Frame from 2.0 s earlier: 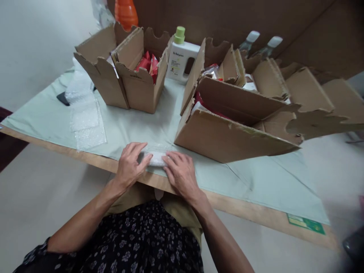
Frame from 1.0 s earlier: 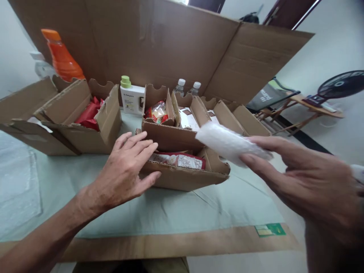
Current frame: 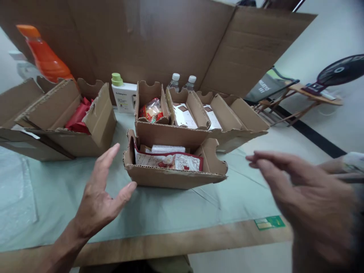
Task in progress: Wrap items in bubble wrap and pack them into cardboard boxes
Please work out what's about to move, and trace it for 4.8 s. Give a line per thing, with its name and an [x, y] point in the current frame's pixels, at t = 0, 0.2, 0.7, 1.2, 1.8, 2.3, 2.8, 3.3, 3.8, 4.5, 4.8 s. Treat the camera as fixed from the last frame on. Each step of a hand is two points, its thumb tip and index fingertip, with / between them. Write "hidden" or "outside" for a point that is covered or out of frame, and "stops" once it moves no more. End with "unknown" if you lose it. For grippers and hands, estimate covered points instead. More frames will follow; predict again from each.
cardboard box with white and maroon pouch: [173, 161] [172, 162] [113, 179] [122, 184] [133, 175] [127, 160] [120, 140] [121, 121] [122, 119] [118, 117] [118, 117]
bubble wrap strip: [16, 209] [16, 209] [16, 209] [16, 209] [16, 209] [16, 209] [16, 209] [16, 209] [16, 209] [16, 194] [11, 200]
wide bubble wrap sheet: [13, 182] [13, 182] [13, 182] [13, 182] [13, 182] [13, 182] [13, 182] [13, 182] [13, 182] [12, 179] outside
left hand: [133, 178]/[119, 145] [144, 179]/[133, 154] [90, 229]/[82, 203] [84, 214]/[78, 180] [118, 210]/[96, 180] [119, 202]/[97, 171] [110, 171]/[95, 146] [108, 145]/[103, 137] [108, 140]/[106, 132] [1, 203]/[7, 194] outside
right hand: [253, 155]/[246, 150] [201, 181]/[203, 167] [160, 210]/[166, 179] [154, 221]/[161, 188] [164, 195]/[161, 166] [147, 203]/[148, 181] [136, 178]/[139, 152] [150, 138]/[150, 120] [154, 130]/[151, 128] [90, 208]/[81, 206] [10, 233]/outside

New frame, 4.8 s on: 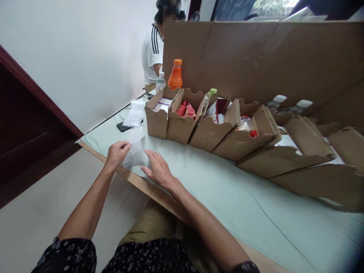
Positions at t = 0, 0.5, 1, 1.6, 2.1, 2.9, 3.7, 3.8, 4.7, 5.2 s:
cardboard box with red snack bags: [184, 117] [184, 117] [184, 117] [184, 117] [184, 117] [187, 147] [235, 160] stops
bubble wrap strip: [134, 152] [191, 174] [234, 209] [231, 212] [233, 223] [230, 231] [230, 231] [234, 237] [201, 202] [206, 204]
wide bubble wrap sheet: [133, 142] [147, 158] [138, 149] stops
left hand: [130, 145]/[131, 147] [138, 153]/[137, 156] [129, 139]/[122, 130] [221, 209]/[226, 197] [215, 221]/[222, 213] [163, 172]/[155, 154] [197, 168]/[189, 150] [200, 181]/[198, 162] [194, 190]/[197, 177] [197, 207]/[203, 196]
right hand: [141, 168]/[140, 152] [202, 182]/[202, 185] [278, 219]/[278, 209] [277, 238]/[270, 222] [290, 238]/[284, 228] [207, 172]/[196, 169] [300, 226]/[293, 213] [295, 249]/[290, 234] [255, 220]/[254, 204] [269, 240]/[264, 226]

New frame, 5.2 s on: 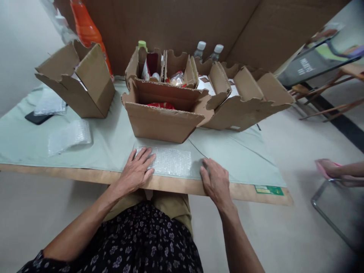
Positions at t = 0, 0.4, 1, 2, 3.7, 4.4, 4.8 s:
cardboard box with red snack bags: [165, 114] [165, 114] [165, 114] [165, 114] [168, 110] [168, 113] [139, 131]
bubble wrap strip: [169, 162] [164, 164] [157, 175] [154, 165] [212, 81] [105, 62] [105, 62]
left hand: [151, 168]/[155, 156] [151, 176]/[152, 163] [140, 200]/[159, 189] [145, 175]/[149, 170] [146, 115]/[154, 101] [143, 124]/[126, 100] [121, 149]/[110, 135]
right hand: [202, 166]/[200, 158] [187, 163]/[186, 161] [161, 215]/[161, 203] [167, 176]/[163, 171] [224, 99]/[222, 98] [221, 123]/[223, 112] [173, 141]/[174, 126]

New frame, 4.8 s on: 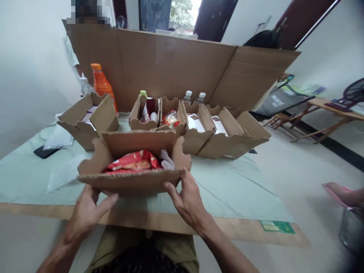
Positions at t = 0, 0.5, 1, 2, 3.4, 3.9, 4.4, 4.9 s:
cardboard box with red snack bags: [136, 167] [154, 169] [103, 159] [111, 133] [117, 119] stops
cardboard box with purple and white packs: [90, 120] [90, 120] [90, 120] [90, 120] [74, 132] [132, 180] [165, 152] [163, 150]
wide bubble wrap sheet: [64, 173] [64, 173] [64, 173] [64, 173] [64, 173] [64, 173] [64, 173] [43, 176]
left hand: [119, 184]/[110, 170] [130, 193]/[117, 170] unknown
right hand: [167, 177]/[168, 162] [181, 182]/[182, 173] [131, 148]/[130, 130] [133, 152]/[133, 144] [80, 145]/[78, 147] [174, 168]/[172, 157] [175, 172]/[180, 165] [184, 186]/[182, 182]

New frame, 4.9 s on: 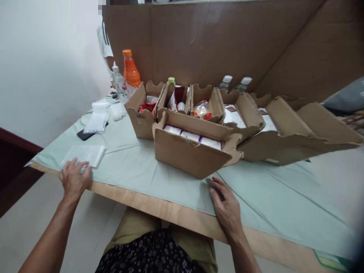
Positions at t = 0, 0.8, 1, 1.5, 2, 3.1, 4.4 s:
wide bubble wrap sheet: [84, 156] [181, 194] [183, 194] [186, 194] [188, 194] [182, 192] [188, 193]
left hand: [91, 165]/[90, 163] [147, 186]/[147, 184] [159, 197]/[155, 182] [148, 182]/[148, 181] [161, 154]/[159, 148] [158, 182]/[160, 177] [161, 190]/[161, 176]
right hand: [212, 189]/[209, 183] [193, 199]/[189, 190] [195, 196]/[192, 188] [219, 199]/[218, 189] [207, 165]/[209, 159] [208, 189]/[205, 185] [235, 210]/[232, 200]

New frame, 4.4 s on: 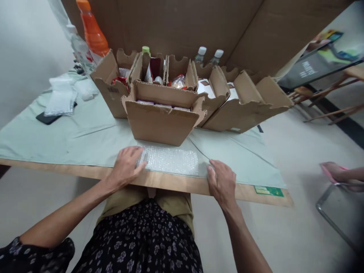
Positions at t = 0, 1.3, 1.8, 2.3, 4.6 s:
cardboard box with purple and white packs: [163, 116] [163, 116] [163, 116] [163, 116] [55, 112]
wide bubble wrap sheet: [169, 160] [166, 94] [170, 96] [174, 99] [44, 104]
left hand: [145, 161]/[145, 150] [130, 91]/[134, 90] unknown
right hand: [207, 167]/[205, 161] [198, 101]/[190, 104] unknown

